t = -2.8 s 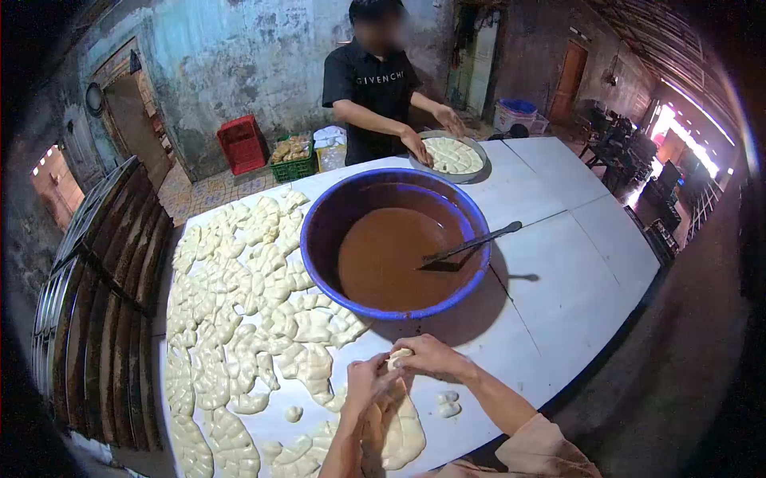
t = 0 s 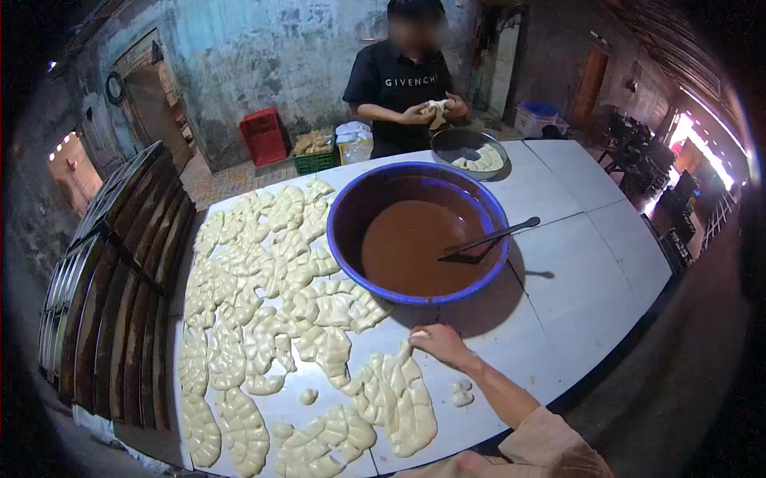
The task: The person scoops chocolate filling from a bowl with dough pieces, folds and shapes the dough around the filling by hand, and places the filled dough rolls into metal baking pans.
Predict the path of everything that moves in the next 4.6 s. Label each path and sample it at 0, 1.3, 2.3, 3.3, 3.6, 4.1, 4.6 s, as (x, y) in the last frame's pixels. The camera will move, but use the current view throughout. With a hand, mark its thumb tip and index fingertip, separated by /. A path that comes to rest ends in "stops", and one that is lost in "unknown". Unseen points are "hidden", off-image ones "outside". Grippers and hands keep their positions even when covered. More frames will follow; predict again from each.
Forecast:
pale dough piece: hidden (423, 338) (424, 335) (427, 281) (433, 280) (425, 279) (429, 274)

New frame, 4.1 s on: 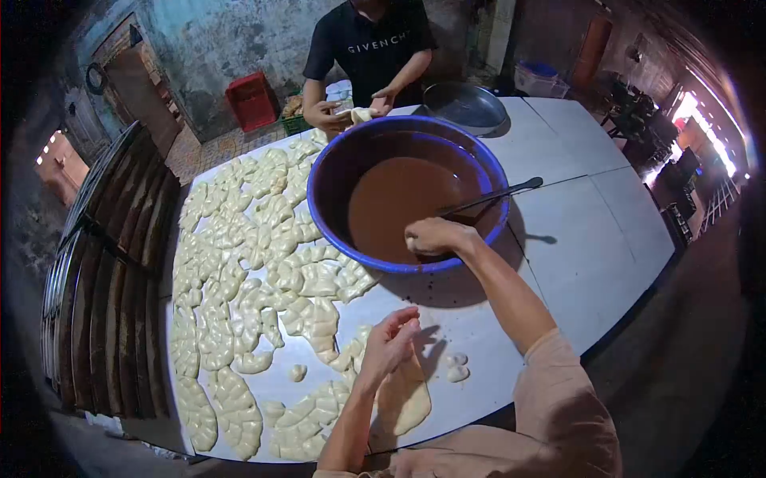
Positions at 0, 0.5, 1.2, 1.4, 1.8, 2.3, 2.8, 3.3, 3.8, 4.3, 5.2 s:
pale dough piece: (415, 244) (422, 239) (420, 229) (415, 246) (419, 243) (421, 300) (409, 297) (423, 307) (452, 329) (473, 366) (474, 363)
left hand: (414, 321)/(415, 312) (387, 364)/(389, 344) (366, 471)/(373, 428) (385, 419)/(383, 373) (407, 311)/(412, 295) (397, 305)/(411, 301) (404, 305)/(402, 294) (420, 312)/(424, 303) (447, 327)/(449, 324) (453, 378)/(462, 352) (382, 343)/(376, 321)
right hand: (412, 247)/(414, 245) (405, 220)/(406, 228) (408, 211)/(410, 221) (406, 245)/(410, 244) (402, 216)/(404, 226) (426, 289)/(420, 280) (413, 311)/(411, 298) (430, 318)/(430, 303) (452, 336)/(457, 323) (484, 366)/(480, 357) (398, 335)/(398, 324)

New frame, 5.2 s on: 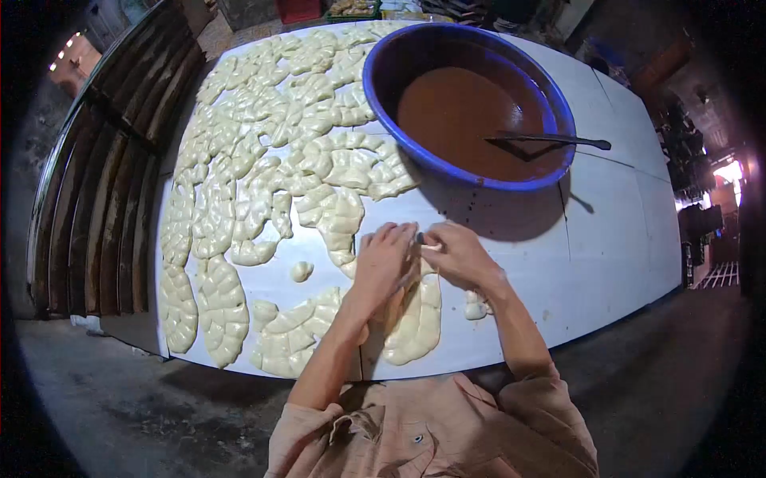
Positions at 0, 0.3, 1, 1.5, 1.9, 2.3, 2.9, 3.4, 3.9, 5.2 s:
pale dough piece: (421, 245) (433, 251) (457, 256) (470, 255) (481, 239) (487, 237) (489, 144) (482, 162) (519, 173) (490, 222)
left hand: (410, 256)/(410, 230) (415, 253)/(417, 241) (443, 272)/(439, 218) (446, 259)/(450, 249) (477, 268)/(460, 223) (476, 238)/(468, 217) (458, 239)/(447, 211) (447, 235)/(445, 220) (494, 198)/(503, 189) (487, 228)/(492, 220)
right hand: (430, 251)/(432, 239) (432, 252)/(431, 240) (458, 262)/(457, 245) (467, 267)/(468, 262) (491, 242)/(481, 224) (486, 238)/(489, 231) (490, 138)/(485, 137) (479, 160)/(478, 164) (532, 142)/(523, 144) (494, 237)/(502, 223)

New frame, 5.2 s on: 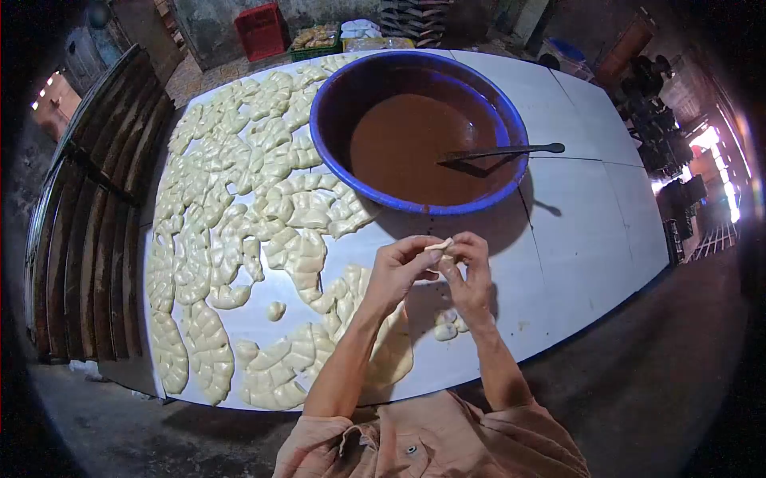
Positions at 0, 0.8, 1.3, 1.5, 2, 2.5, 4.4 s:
pale dough piece: (461, 324) (461, 324) (462, 325) (460, 326) (459, 319) (309, 328) hidden
pale dough piece: (439, 247) (467, 312) (465, 316) (461, 318) (456, 317) (293, 334) hidden
pair of small filled dough rolls: (445, 325) (445, 325) (450, 327) (450, 327) (454, 322) (310, 326) hidden
left hand: (435, 254)/(441, 245) (456, 333)/(448, 293) (446, 338)/(450, 307) (447, 342)/(450, 303) (446, 329)/(443, 316) (283, 358)/(275, 337) (50, 335)/(47, 327)
right hand: (444, 262)/(450, 247) (477, 310)/(469, 300) (469, 333)/(465, 310) (465, 337)/(461, 308) (451, 336)/(449, 310) (299, 351)/(295, 319) (255, 257)/(263, 249)

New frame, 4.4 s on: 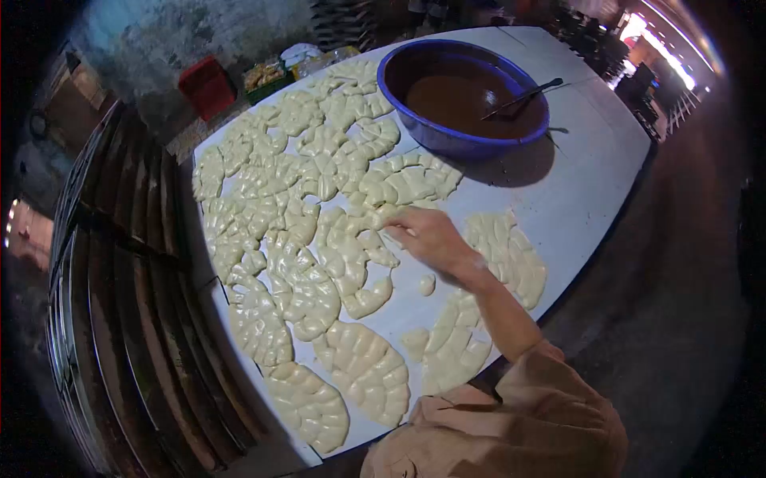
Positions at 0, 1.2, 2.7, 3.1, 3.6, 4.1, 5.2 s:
pale dough piece: (379, 290) hidden (472, 263) (452, 257) (488, 242) (492, 116) (471, 181)
left hand: (156, 471)/(143, 462) (384, 288)/(378, 278) (398, 296)/(384, 271) (458, 269)/(446, 255) (510, 239)/(461, 202) (487, 224)/(468, 208) (457, 190)/(466, 189)
right hand: (418, 223)/(415, 216) (438, 293)/(431, 264) (477, 260)/(461, 249) (458, 263)/(450, 251) (490, 240)/(480, 229) (493, 106)/(488, 109) (492, 159)/(481, 157)

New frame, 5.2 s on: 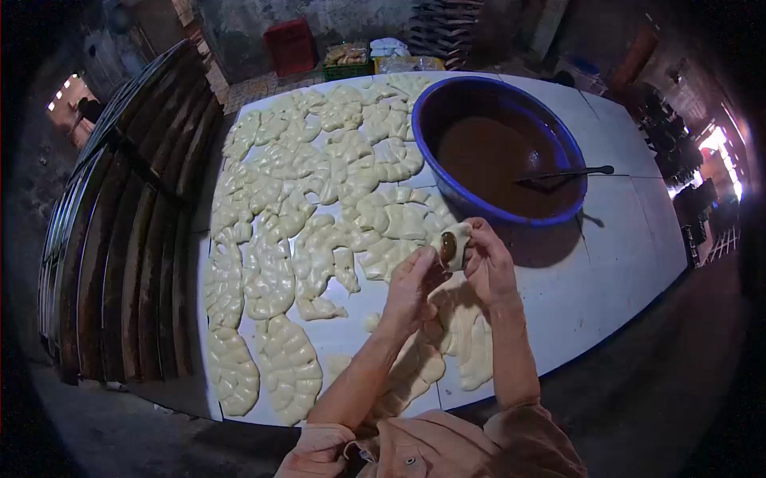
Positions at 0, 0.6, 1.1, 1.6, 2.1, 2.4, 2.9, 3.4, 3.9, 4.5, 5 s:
pale dough piece: (451, 246) (407, 259) (400, 276) (423, 308) (518, 308) stops
pale dough piece: (318, 308) (318, 308) (318, 308) (318, 308) (318, 308) (318, 309) (326, 310) (347, 314) (365, 335) (375, 334) (369, 334)
left hand: (427, 251)/(440, 252) (399, 268)/(397, 257) (380, 282)/(389, 269) (403, 300)/(408, 292) (356, 325)/(349, 308) (308, 324)/(298, 298) (311, 321)/(310, 308) (327, 318)/(333, 309) (336, 333)/(335, 308) (337, 357)/(322, 308) (347, 344)/(343, 311)
right hand: (477, 233)/(467, 226) (409, 274)/(404, 263) (397, 281)/(401, 269) (410, 314)/(412, 300) (511, 310)/(516, 301) (331, 322)/(331, 298) (324, 310)/(327, 304) (333, 319)/(340, 308) (363, 349)/(365, 336) (367, 345)/(374, 323) (361, 333)/(373, 321)

